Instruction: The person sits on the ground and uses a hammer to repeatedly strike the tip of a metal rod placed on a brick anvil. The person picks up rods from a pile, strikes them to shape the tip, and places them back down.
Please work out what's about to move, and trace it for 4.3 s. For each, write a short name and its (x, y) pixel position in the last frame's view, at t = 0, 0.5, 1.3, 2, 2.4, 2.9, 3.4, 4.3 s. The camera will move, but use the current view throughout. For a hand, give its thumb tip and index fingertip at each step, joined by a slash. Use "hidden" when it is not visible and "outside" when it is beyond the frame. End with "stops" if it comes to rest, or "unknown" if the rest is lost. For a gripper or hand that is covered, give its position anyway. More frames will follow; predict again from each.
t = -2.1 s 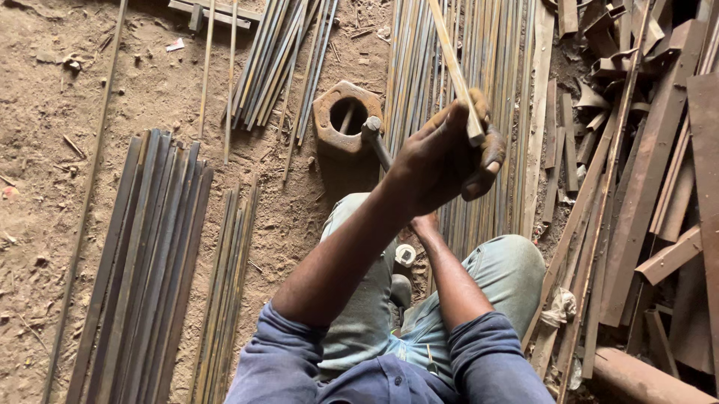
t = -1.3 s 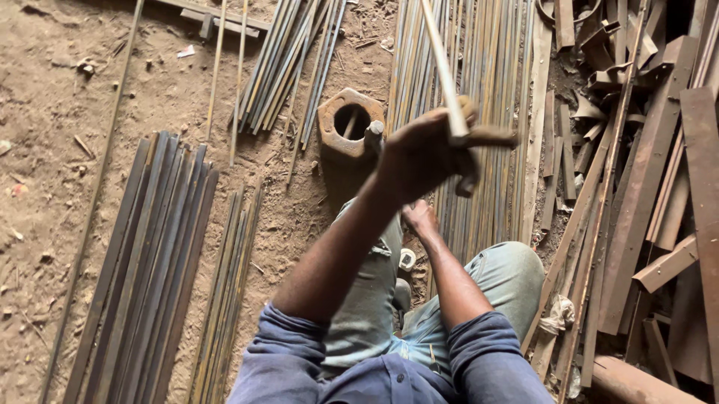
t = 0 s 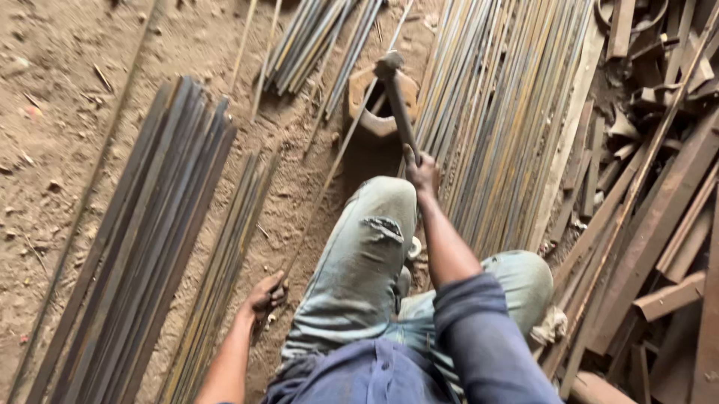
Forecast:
hammer: (400, 112) (405, 161) (402, 158) (398, 154) (413, 161) (431, 107) (409, 151) (410, 153)
thin square metal rod: (343, 148) (380, 116) (546, 146) (549, 134) (389, 131) (354, 138) (363, 125) (579, 110)
left hand: (283, 269)/(289, 283) (347, 206)/(353, 210) (535, 214)/(570, 243) (545, 193)/(561, 245) (356, 202)/(360, 212) (297, 254)/(298, 265) (311, 236)/(311, 243) (566, 180)/(607, 190)
right hand: (408, 149)/(412, 164) (418, 199)/(421, 206) (424, 201)/(430, 213) (422, 201)/(427, 217) (426, 190)/(423, 212) (433, 155)/(429, 163) (419, 189)/(423, 197) (425, 201)/(428, 207)

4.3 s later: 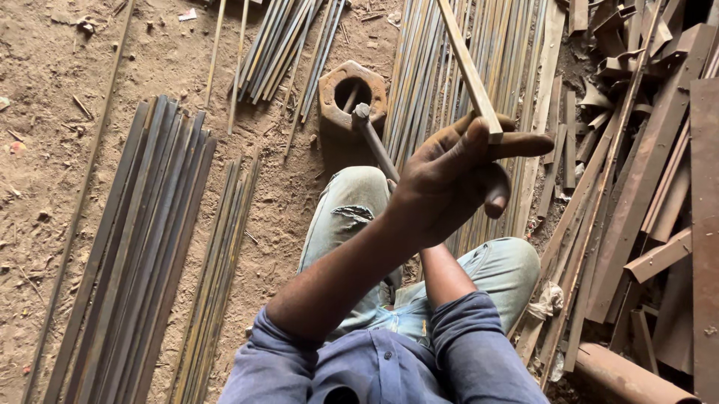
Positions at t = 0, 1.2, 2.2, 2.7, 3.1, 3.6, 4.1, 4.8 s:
hammer: (376, 146) (377, 148) (385, 151) (379, 147) (386, 147) (392, 152) (387, 161) (389, 163)
thin square metal rod: (466, 62) (463, 51) (358, 105) (461, 71) (470, 72) (343, 82) (246, 47) outside
left hand: (468, 129)/(506, 134) (471, 92)/(486, 144) (330, 188)/(356, 184) (452, 128)/(488, 136) (457, 125)/(490, 138) (308, 177)/(305, 183) (256, 77)/(262, 91) outside
right hand: (396, 191)/(400, 196) (397, 193)/(401, 199) (398, 181)/(399, 195) (449, 133)/(471, 143) (421, 158)/(432, 169) (403, 182)/(406, 203) (398, 186)/(402, 207) (398, 186)/(400, 204)

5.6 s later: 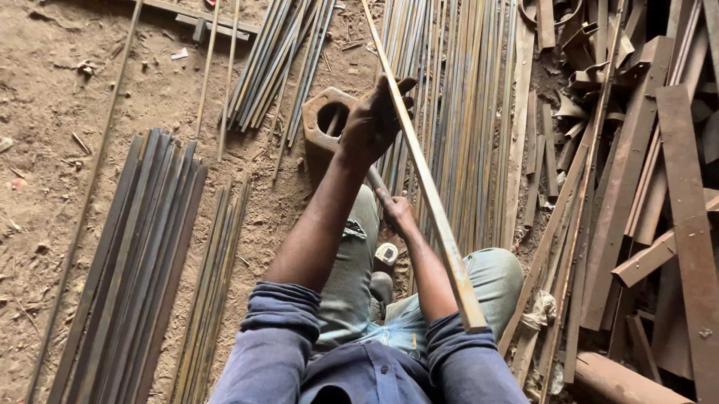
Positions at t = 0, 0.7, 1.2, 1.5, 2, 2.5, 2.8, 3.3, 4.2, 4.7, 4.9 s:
hammer: (377, 183) (378, 185) (373, 176) (365, 163) (364, 157) (368, 160) (373, 136) (373, 136) (379, 169) (387, 177) (376, 162)
thin square metal rod: (404, 121) (408, 120) (385, 123) (326, 134) (296, 192) (301, 205) (287, 224) (282, 234) (315, 137) (338, 131) (309, 139)
left hand: (372, 82)/(397, 79) (372, 58)/(407, 74) (353, 67)/(387, 71) (327, 125)/(335, 140) (276, 239)/(278, 249) (294, 212)/(298, 225) (277, 234)/(280, 250) (272, 241)/(276, 255) (336, 103)/(326, 96) (349, 102)/(341, 90) (316, 118)/(305, 114)
right hand: (380, 191)/(384, 211) (379, 189)/(385, 212) (381, 190)/(384, 210) (382, 192)/(382, 211) (380, 184)/(381, 206) (384, 185)/(384, 206) (389, 170)/(386, 186) (382, 165)/(384, 176) (385, 185)/(389, 193) stops

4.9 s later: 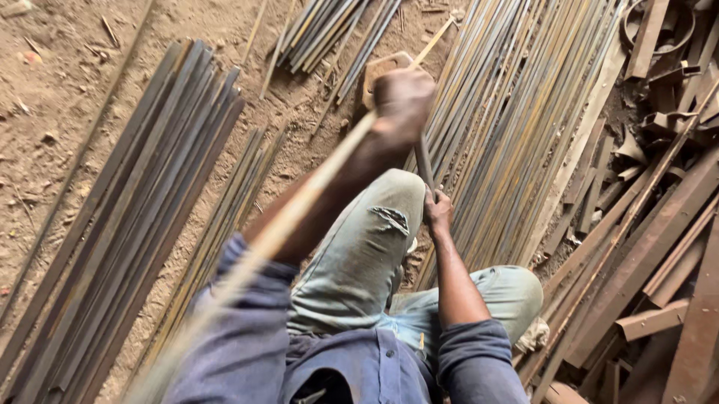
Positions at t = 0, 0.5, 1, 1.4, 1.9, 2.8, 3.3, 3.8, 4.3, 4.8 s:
hammer: (422, 157) (423, 150) (424, 149) (421, 139) (419, 143) (415, 142) (423, 145) (422, 145) (426, 147) (428, 148)
thin square metal rod: (368, 121) (343, 171) (382, 120) (506, 148) (569, 153) (531, 131) (329, 182) (334, 189) (228, 266) (218, 277)
left hand: (384, 101)/(373, 91) (306, 216)/(307, 222) (347, 182)/(345, 188) (475, 217)/(506, 168) (547, 193)/(579, 222) (502, 157)/(534, 194) (287, 253)/(282, 251) (332, 192)/(330, 189) (214, 291)/(212, 282) (252, 248)/(233, 233)

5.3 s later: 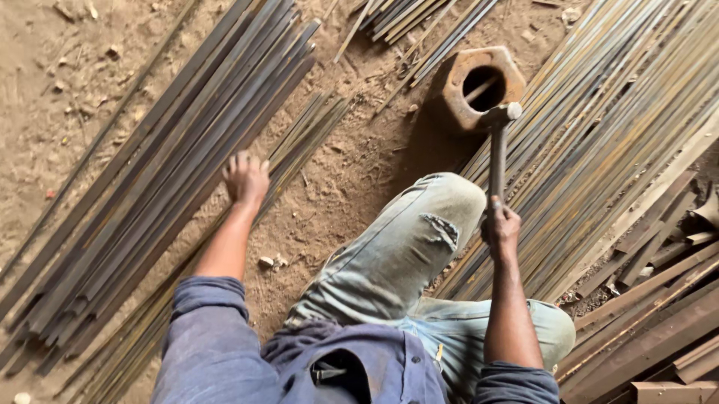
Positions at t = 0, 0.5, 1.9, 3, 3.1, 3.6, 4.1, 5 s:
hammer: (498, 159) (493, 169) (483, 180) (499, 137) (495, 135) (484, 174) (491, 175) (579, 121)
thin square metal rod: (354, 29) (371, 1) (537, 77) outside outside (475, 109) (477, 113) (429, 136)
left hand: (270, 160)/(261, 162) (352, 68)/(335, 59) (386, 172)/(385, 174) (709, 215)/outside (644, 188)/(668, 222) (382, 184)/(371, 200) (410, 153)/(406, 163) (340, 195)/(340, 194)
right hand: (496, 199)/(486, 213) (484, 209)/(477, 212) (478, 215)/(467, 225) (480, 218)/(466, 230) (481, 216)/(466, 231) (478, 210)/(466, 224) (486, 211)/(470, 226) (539, 177)/(521, 181)

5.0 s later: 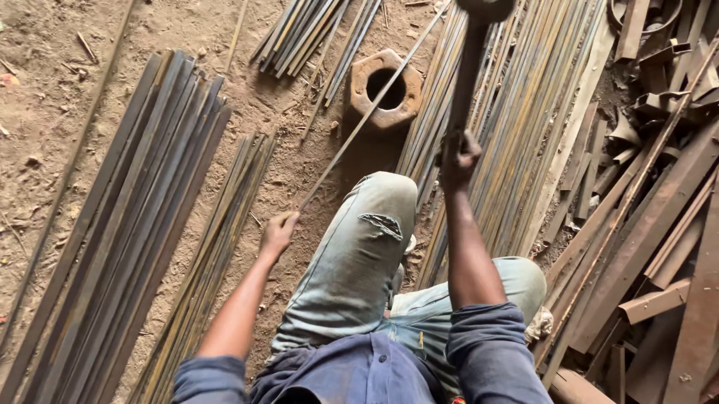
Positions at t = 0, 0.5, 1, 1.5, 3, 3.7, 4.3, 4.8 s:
hammer: (467, 76) (435, 96) (411, 119) (419, 145) (434, 146) (423, 129) (419, 124) (418, 132)
thin square metal rod: (354, 132) (341, 139) (315, 182) (383, 62) (394, 81) (492, 68) (553, 46) (410, 67)
left hand: (297, 215)/(299, 214) (266, 254)/(267, 251) (240, 302)/(239, 298) (331, 172)/(326, 157) (332, 177)/(345, 183) (486, 155)/(519, 135) (552, 109)/(617, 88) (375, 160)/(373, 178)
right hand: (455, 134)/(445, 143) (435, 140)/(426, 153) (417, 155)/(418, 164) (426, 175)/(428, 179) (434, 170)/(435, 186) (435, 179)/(448, 173) (427, 174)/(434, 174) (425, 168)/(426, 182)

